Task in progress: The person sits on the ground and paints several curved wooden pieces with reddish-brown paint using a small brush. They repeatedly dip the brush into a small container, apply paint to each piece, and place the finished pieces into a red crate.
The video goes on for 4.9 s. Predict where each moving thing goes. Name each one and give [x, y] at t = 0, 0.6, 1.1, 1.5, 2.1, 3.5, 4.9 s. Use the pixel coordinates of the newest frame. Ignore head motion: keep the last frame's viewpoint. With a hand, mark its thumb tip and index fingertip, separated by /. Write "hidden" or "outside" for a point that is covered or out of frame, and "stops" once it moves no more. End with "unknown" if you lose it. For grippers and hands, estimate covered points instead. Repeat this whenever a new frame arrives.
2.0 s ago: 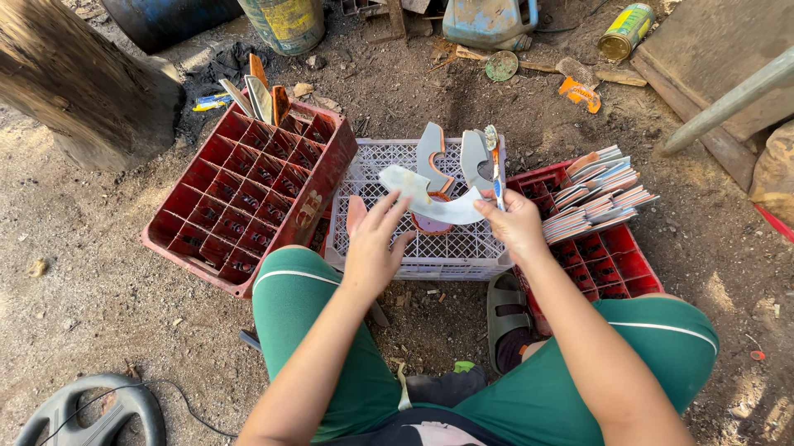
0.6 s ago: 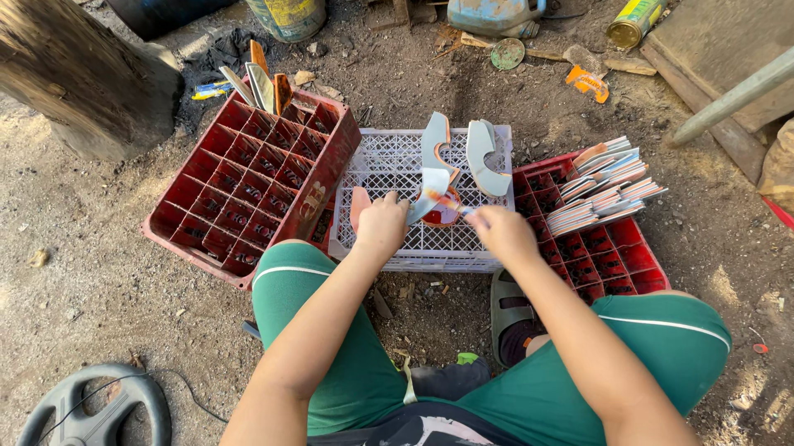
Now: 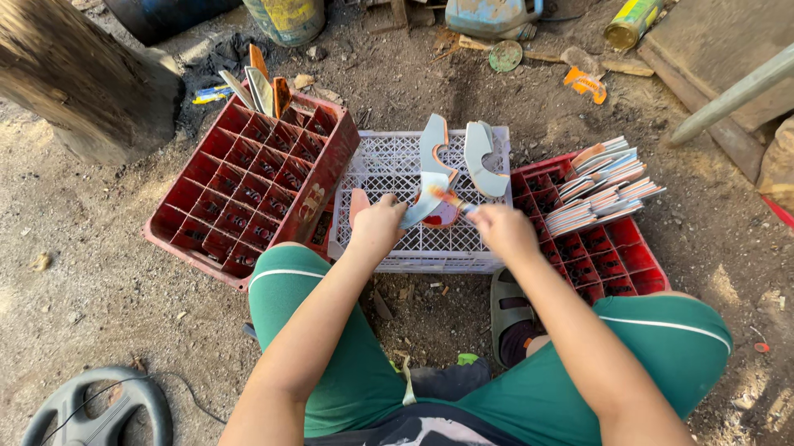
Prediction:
pale grey-green curved piece: [427, 201] [434, 208] [434, 204] [426, 195] [425, 203] [395, 215] [413, 223]
blue and white toothbrush: [463, 206] [463, 198] [466, 193] [447, 216] [466, 206] [474, 180] [454, 201]
left hand: [399, 234]/[402, 212] [404, 237]/[411, 211] [406, 236]/[409, 208] [401, 232]/[402, 206] [395, 237]/[400, 212] [386, 222]/[405, 211] [401, 224]/[424, 221]
right hand: [466, 221]/[472, 222] [468, 210]/[473, 211] [470, 205]/[476, 208] [465, 218]/[472, 216] [480, 212]/[487, 211] [476, 197]/[486, 190] [457, 216]/[460, 209]

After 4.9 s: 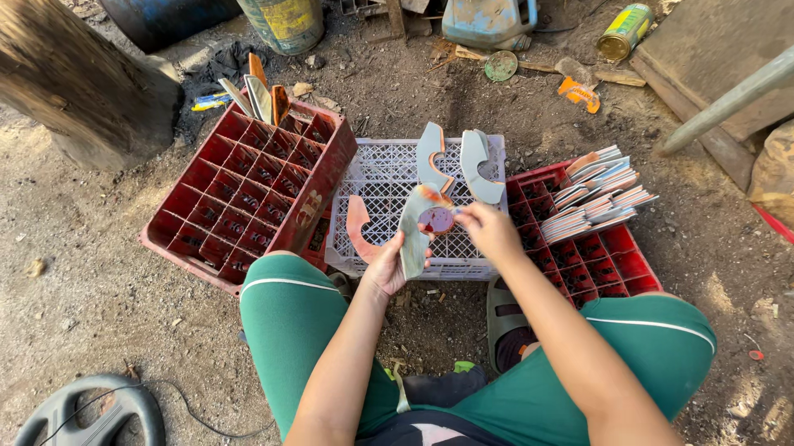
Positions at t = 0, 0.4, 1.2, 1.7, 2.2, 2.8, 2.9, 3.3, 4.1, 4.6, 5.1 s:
blue and white toothbrush: [452, 208] [462, 200] [433, 222] [437, 216] [450, 208] [458, 202] [464, 206] [476, 203] [465, 205] [442, 222] [472, 200]
right hand: [454, 223]/[457, 216] [466, 217]/[462, 218] [447, 226]/[450, 219] [449, 226]/[452, 221] [459, 218]/[461, 211] [466, 211]/[469, 205] [467, 212]/[469, 206] [485, 208]/[488, 202] [469, 215]/[469, 206] [464, 220]/[464, 213] [476, 211]/[479, 204]

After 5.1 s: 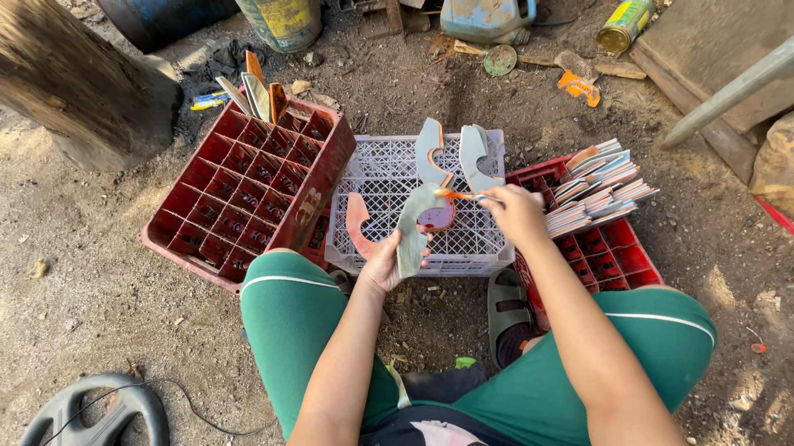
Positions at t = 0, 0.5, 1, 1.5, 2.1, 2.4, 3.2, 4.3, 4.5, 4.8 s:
pale grey-green curved piece: [409, 227] [394, 217] [390, 213] [397, 217] [402, 219] [404, 220] [393, 215] [395, 214] [410, 221] [417, 228]
blue and white toothbrush: [471, 196] [452, 220] [450, 222] [450, 226] [453, 223] [454, 221] [448, 232] [437, 244] [439, 233] [453, 208]
left hand: [395, 228]/[419, 229] [385, 223]/[409, 213] [383, 226]/[405, 213] [384, 226]/[409, 216] [390, 230]/[414, 219] [392, 232]/[416, 218] [383, 224]/[405, 211] [382, 222]/[407, 214] [392, 228]/[423, 223] [403, 232]/[429, 227]
right hand: [475, 208]/[478, 200] [466, 224]/[466, 214] [461, 224]/[462, 218] [459, 227]/[459, 219] [466, 229]/[463, 220] [469, 228]/[465, 222] [458, 237]/[455, 230] [449, 245]/[447, 237] [449, 237]/[449, 229] [462, 217]/[465, 210]

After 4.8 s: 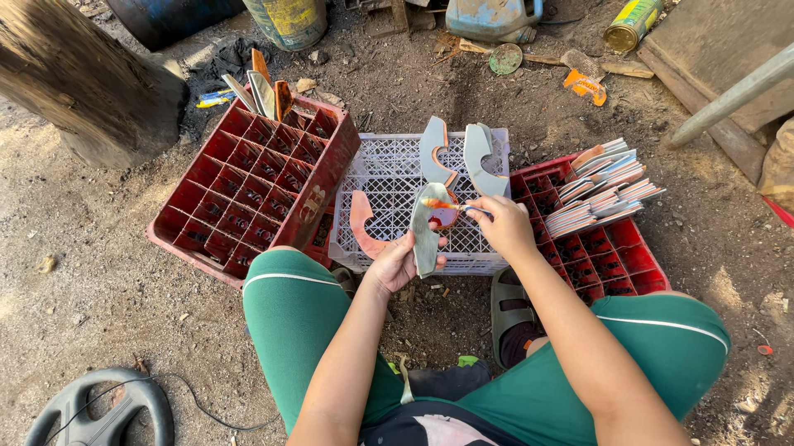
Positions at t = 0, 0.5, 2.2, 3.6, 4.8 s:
pale grey-green curved piece: [422, 227] [406, 198] [229, 126] [207, 102] [216, 108]
blue and white toothbrush: [458, 207] [466, 208] [440, 193] stops
left hand: [407, 231]/[433, 225] [402, 236]/[402, 216] [204, 104]/[210, 91] [209, 118]/[209, 112] [207, 92]/[200, 87]
right hand: [467, 215]/[470, 209] [487, 210]/[477, 202] [165, 51]/[166, 45] [204, 99]/[204, 96] [271, 93]/[273, 91]

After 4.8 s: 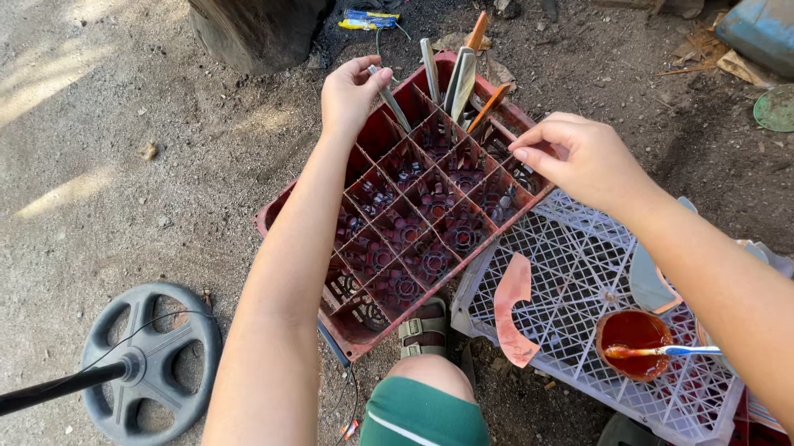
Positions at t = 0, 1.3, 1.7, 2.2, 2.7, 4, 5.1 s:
pale grey-green curved piece: [392, 103] [384, 115] [381, 119] [409, 181] stops
blue and white toothbrush: [664, 351] [664, 351] [664, 351] [664, 351] [664, 351] [674, 357] [718, 416]
salmon-pink curved piece: [506, 310] [506, 310] [506, 310] [509, 304] [578, 316] [578, 331] [579, 327]
left hand: [389, 74]/[379, 59] [364, 81]/[364, 70] [359, 89]/[358, 63] [344, 56]/[302, 4] [586, 358]/[556, 318] [581, 384]/[593, 363] [569, 357]/[602, 354]
right hand: [519, 158]/[517, 147] [584, 263]/[579, 253] [618, 295]/[609, 282] [515, 365]/[521, 329] [581, 376]/[583, 341] [736, 390]/[717, 374] outside/[764, 445]

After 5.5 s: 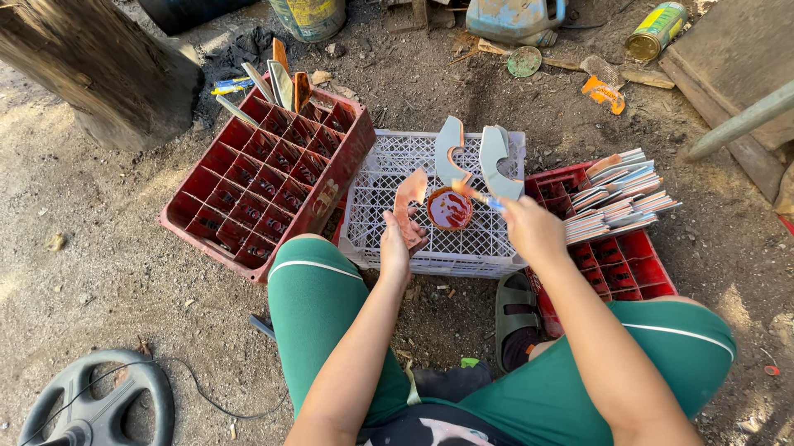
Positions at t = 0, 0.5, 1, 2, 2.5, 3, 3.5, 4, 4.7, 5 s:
blue and white toothbrush: [488, 199] [495, 224] [480, 200] [463, 214] [462, 212] [486, 200] [477, 210] [484, 208] [493, 193] [494, 187]
salmon-pink curved piece: [404, 208] [407, 209] [400, 203] [432, 202] [417, 200] [427, 203] [412, 197] [433, 200] [443, 179] [445, 182]
left hand: [386, 213]/[415, 210] [388, 214]/[417, 212] [381, 214]/[411, 208] [409, 212]/[435, 221] [394, 209]/[425, 216] [400, 211]/[430, 220] [388, 207]/[420, 211] [412, 211]/[432, 219] [425, 205]/[418, 185] [424, 211]/[420, 192]
right hand: [504, 210]/[500, 194] [513, 230]/[512, 222] [494, 215]/[491, 203] [470, 221]/[474, 215] [477, 220]/[480, 215] [491, 212]/[494, 205] [494, 221]/[493, 232] [499, 214]/[487, 203] [495, 203]/[502, 192] [486, 203]/[493, 196]

